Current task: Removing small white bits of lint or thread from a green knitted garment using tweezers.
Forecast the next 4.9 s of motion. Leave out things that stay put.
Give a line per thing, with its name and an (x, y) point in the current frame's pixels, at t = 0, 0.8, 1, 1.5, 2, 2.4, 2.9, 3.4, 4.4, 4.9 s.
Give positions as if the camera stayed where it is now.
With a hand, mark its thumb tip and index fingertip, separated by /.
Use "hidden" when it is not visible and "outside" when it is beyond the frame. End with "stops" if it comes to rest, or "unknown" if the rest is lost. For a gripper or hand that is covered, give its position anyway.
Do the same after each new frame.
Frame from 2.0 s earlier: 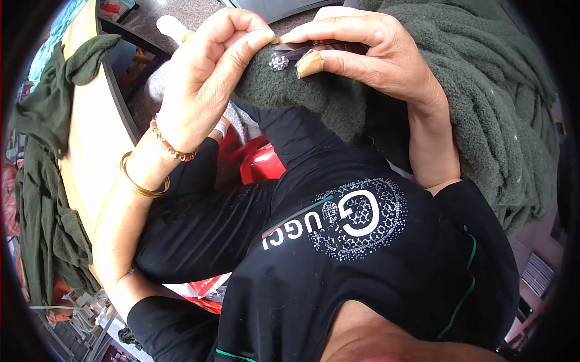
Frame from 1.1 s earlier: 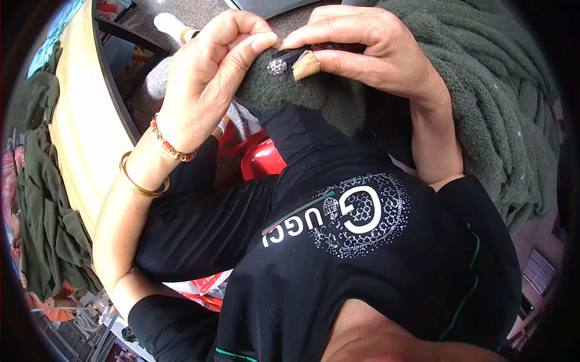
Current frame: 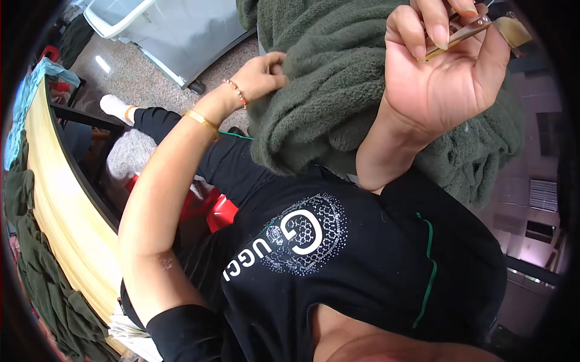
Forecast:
green knitted garment: (304, 109) (75, 150) (54, 208) (46, 193) stops
green knitted garment: hidden hidden hidden (321, 121) (334, 122) (224, 128) (163, 129) (161, 148) (53, 144) hidden
metal tweezer-style snips: (467, 33) hidden hidden hidden (351, 46) (317, 59) (221, 45) (193, 110) hidden hidden

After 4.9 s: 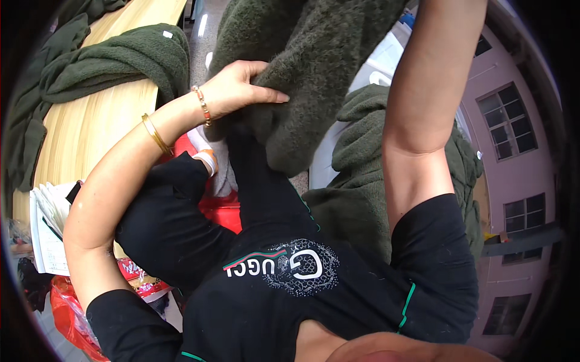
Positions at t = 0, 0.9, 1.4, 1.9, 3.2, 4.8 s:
green knitted garment: (304, 72) (260, 132) (272, 113) (264, 108) (262, 104) (256, 110)
metal tweezer-style snips: hidden (293, 77) (281, 77) (272, 80) (267, 77) (265, 90)
left hand: (284, 99)/(286, 81) (250, 101)/(243, 88) (236, 92)/(243, 78) (230, 84)/(239, 69) (246, 86)/(249, 69) (235, 72)/(238, 74)

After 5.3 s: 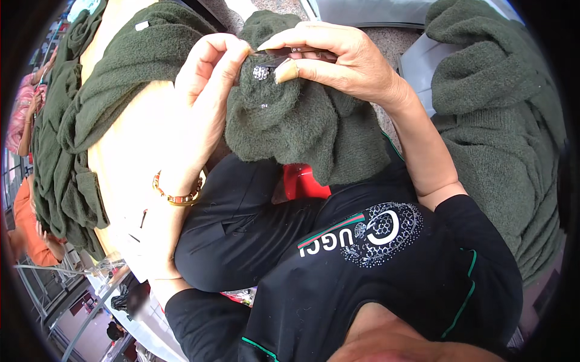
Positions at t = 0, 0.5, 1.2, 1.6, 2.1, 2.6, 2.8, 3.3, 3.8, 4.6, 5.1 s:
green knitted garment: (301, 118) (303, 120) (304, 122) (300, 123) (309, 107) (311, 108) (310, 110) (311, 107) (315, 109) (309, 109) (313, 124)
metal tweezer-style snips: (295, 55) (296, 63) (293, 66) (305, 59) (347, 24) (340, 34) (333, 33) hidden hidden hidden (308, 63)
left hand: (241, 50)/(250, 47) (256, 55)/(263, 54) (256, 54)/(263, 56) (235, 50)/(250, 48) (261, 59)/(273, 61) (240, 56)/(255, 48) (259, 63)/(270, 57) (214, 47)/(249, 53) (253, 71)/(269, 60) (249, 67)/(258, 61) (253, 66)/(264, 58)
right hand: (290, 67)/(269, 46) (305, 65)/(284, 49) (301, 69)/(283, 54) (293, 77)/(280, 58) (313, 38)/(307, 30) (313, 46)/(302, 41) (309, 46)/(296, 39) (335, 17)/(318, 14) (347, 13)/(330, 10) (353, 24)/(350, 23) (311, 80)/(293, 54)

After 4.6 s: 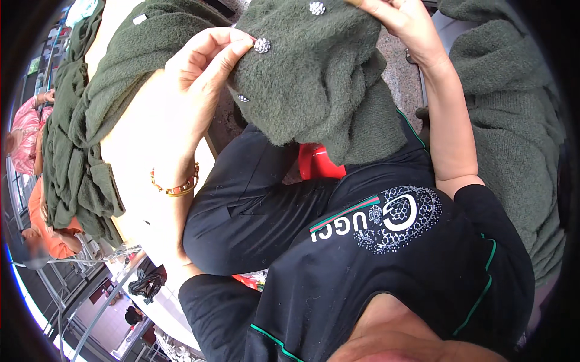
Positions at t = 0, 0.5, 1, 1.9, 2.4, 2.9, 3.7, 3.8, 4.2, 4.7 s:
green knitted garment: (313, 86) (315, 102) (308, 106) (311, 111) (311, 107) (320, 89) (312, 96) (312, 95) (311, 101) (315, 110)
metal tweezer-style snips: hidden (305, 38) (300, 43) (301, 55) (314, 42) (373, 4) (319, 23) (315, 35) (312, 43) (307, 60)
left hand: (244, 48)/(253, 41) (244, 46)/(257, 37) (239, 46)/(252, 36) (250, 50)/(262, 45) (254, 29)/(267, 30) (264, 50)/(281, 31) (258, 45)/(266, 45) (260, 44)/(266, 43) (257, 44)/(269, 42) (273, 47)/(279, 50)
right hand: outside (310, 56)/(288, 30) (316, 71)/(286, 38) (316, 68)/(288, 55) (304, 69)/(291, 58) (346, 15)/(343, 16) (316, 36)/(301, 17) (313, 49)/(293, 31) (314, 58)/(291, 40) (325, 71)/(300, 59)

